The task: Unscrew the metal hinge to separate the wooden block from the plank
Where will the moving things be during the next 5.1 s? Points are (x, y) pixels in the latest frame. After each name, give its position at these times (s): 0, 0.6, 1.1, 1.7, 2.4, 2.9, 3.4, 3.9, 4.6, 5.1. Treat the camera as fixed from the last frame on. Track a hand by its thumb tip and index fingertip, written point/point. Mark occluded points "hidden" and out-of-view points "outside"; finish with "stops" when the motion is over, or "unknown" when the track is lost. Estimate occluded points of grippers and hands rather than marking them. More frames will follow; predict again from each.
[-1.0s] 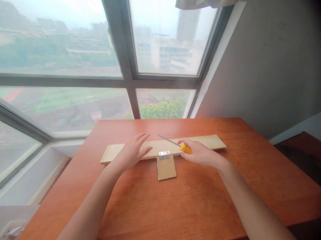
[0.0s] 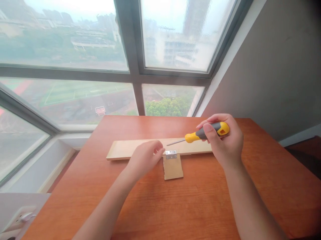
yellow and black screwdriver: (200, 135) (200, 154) (197, 154) (185, 150) (185, 149) (184, 147) (184, 149) (185, 147) (179, 146) (182, 146)
left hand: (163, 149)/(162, 154) (166, 166)/(166, 168) (167, 168)/(165, 169) (167, 169)/(165, 169) (170, 167)/(172, 162) (170, 170)/(172, 162) (170, 170)/(171, 166) (165, 166)/(166, 166) stops
right hand: (203, 125)/(209, 125) (202, 148)/(209, 146) (200, 147)/(207, 147) (192, 155)/(183, 142) (190, 151)/(183, 135) (187, 148)/(185, 140) (184, 144)/(177, 131) (195, 151)/(183, 143) (170, 149)/(176, 144) (171, 143)/(187, 145)

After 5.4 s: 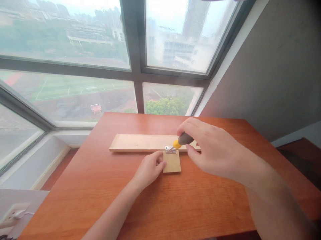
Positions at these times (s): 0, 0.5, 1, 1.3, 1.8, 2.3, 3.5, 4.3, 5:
yellow and black screwdriver: (181, 141) (176, 139) (178, 138) (180, 139) (179, 139) (182, 142) (199, 143) (196, 150) (195, 159)
right hand: (188, 145)/(179, 139) (178, 145)/(166, 134) (180, 142)/(178, 134) (185, 141)/(175, 135) (187, 146)/(174, 134) (188, 144)/(182, 147) (206, 141)/(205, 139) (203, 151)/(202, 148) (201, 164)/(199, 164)

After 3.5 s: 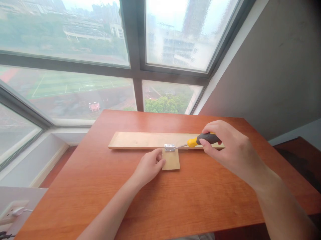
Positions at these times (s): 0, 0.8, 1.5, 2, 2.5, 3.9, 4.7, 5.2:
yellow and black screwdriver: (198, 141) (195, 147) (194, 157) (193, 147) (190, 145) (194, 143) stops
right hand: (205, 139)/(204, 136) (202, 148)/(201, 145) (200, 162)/(198, 161) (189, 148)/(198, 142) (194, 149)/(192, 148) (194, 141)/(197, 141) (196, 146)/(194, 134) (197, 140)/(199, 136)

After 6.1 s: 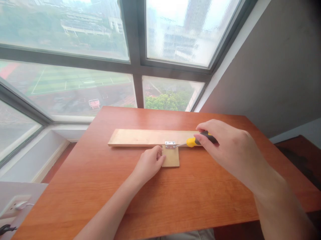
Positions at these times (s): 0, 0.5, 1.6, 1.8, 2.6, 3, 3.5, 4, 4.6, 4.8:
yellow and black screwdriver: (196, 141) (196, 144) (194, 146) (195, 143) (198, 138) (198, 138) (198, 138) (196, 137) (204, 139) (207, 135)
left hand: (164, 156)/(163, 158) (164, 156)/(163, 158) (164, 156)/(163, 158) (164, 156)/(163, 158) (164, 156)/(163, 158) (164, 156)/(163, 158) (164, 156)/(164, 158) (165, 157)/(163, 159) (164, 156)/(162, 157) (162, 150)/(161, 150)
right hand: (201, 135)/(200, 132) (200, 139)/(193, 135) (200, 137)/(185, 127) (201, 133)/(194, 112) (199, 130)/(203, 120) (195, 138)/(194, 128) (200, 139)/(198, 128) (211, 142)/(197, 136) (214, 142)/(211, 126) (211, 131)/(209, 114)

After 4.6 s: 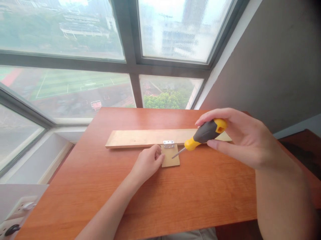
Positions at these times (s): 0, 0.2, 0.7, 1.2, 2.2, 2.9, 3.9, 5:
yellow and black screwdriver: (199, 137) (203, 133) (195, 135) (192, 139) (194, 137) (191, 158) stops
left hand: (163, 156)/(161, 157) (160, 150)/(159, 149) (162, 147)/(162, 150) (168, 144)/(159, 150) (161, 144)/(159, 150) (166, 144)/(160, 149) (164, 147)/(162, 146) (165, 145)/(162, 147)
right hand: (210, 141)/(205, 124) (207, 129)/(205, 111) (200, 126)/(200, 117) (194, 126)/(193, 122) (186, 141)/(188, 139) (176, 152)/(177, 149) (176, 152)/(177, 150) (177, 152)/(181, 151)

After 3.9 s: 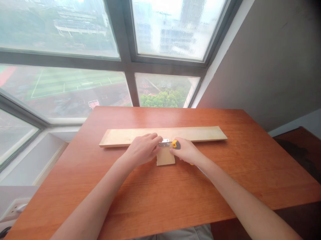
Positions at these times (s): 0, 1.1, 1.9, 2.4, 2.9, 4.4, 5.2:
left hand: (160, 146)/(158, 145) (161, 144)/(158, 146) (168, 140)/(156, 147) (155, 145)/(161, 147) (161, 144)/(158, 147) (158, 145)/(159, 148) (156, 145)/(155, 148)

